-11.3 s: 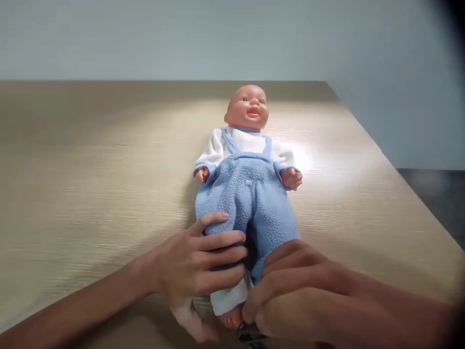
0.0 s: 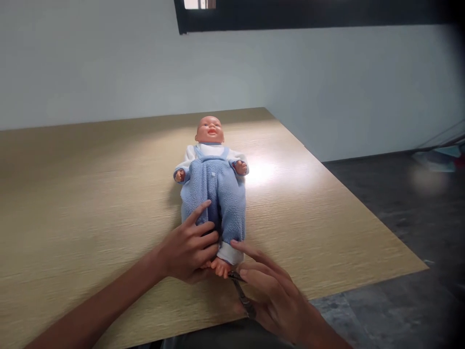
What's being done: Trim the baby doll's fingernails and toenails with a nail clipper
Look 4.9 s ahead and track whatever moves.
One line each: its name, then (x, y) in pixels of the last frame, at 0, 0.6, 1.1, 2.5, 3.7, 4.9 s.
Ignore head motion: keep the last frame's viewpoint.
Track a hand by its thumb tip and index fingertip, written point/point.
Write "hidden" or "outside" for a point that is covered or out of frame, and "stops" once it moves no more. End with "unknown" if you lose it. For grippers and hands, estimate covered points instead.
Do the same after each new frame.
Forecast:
metal nail clipper: (241, 292) (237, 297) (235, 298) (235, 293) (228, 289) (224, 291)
right hand: (238, 303)/(237, 277) (230, 312)/(244, 303) (227, 309)/(237, 297) (227, 303)/(241, 292) (223, 293)/(224, 264) (219, 289)/(220, 275)

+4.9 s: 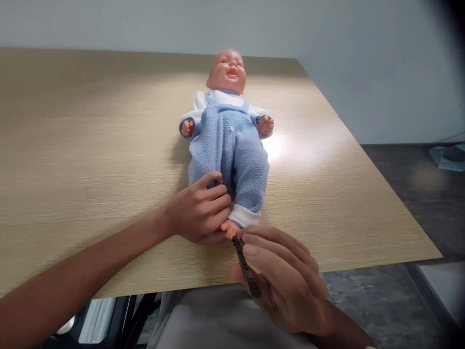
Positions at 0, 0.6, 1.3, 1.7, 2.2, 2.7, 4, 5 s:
metal nail clipper: (245, 265) (235, 266) (241, 268) (233, 270) (224, 265) hidden (219, 249) (203, 239)
left hand: (236, 230)/(219, 214) (236, 231)/(219, 213) (236, 233)/(219, 215) (235, 230)/(218, 216) (236, 233)/(218, 216) (234, 231)/(219, 215) (228, 219)/(219, 215) (228, 216)/(225, 211)
right hand: (236, 261)/(241, 248) (228, 259)/(233, 238) (225, 271)/(239, 241) (231, 271)/(239, 257) (224, 261)/(213, 281) unknown

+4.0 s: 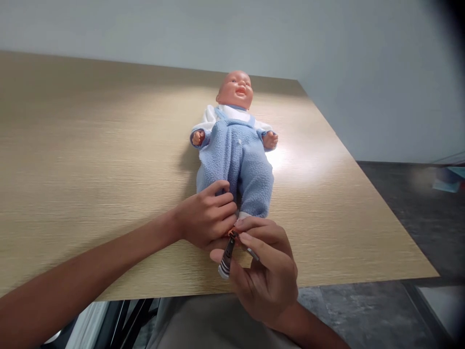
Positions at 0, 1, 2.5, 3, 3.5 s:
metal nail clipper: (228, 255) (212, 244) (208, 101) (221, 103) (205, 91)
baby doll in blue overalls: (235, 155) (235, 156) (235, 149) (230, 126) (215, 125)
left hand: (233, 226)/(224, 222) (233, 223)/(230, 219) (241, 217)/(230, 213) unknown
right hand: (219, 250)/(236, 239) (214, 240)/(213, 226) (211, 93)/(216, 94) (218, 111)/(220, 101) (205, 92)/(208, 90)

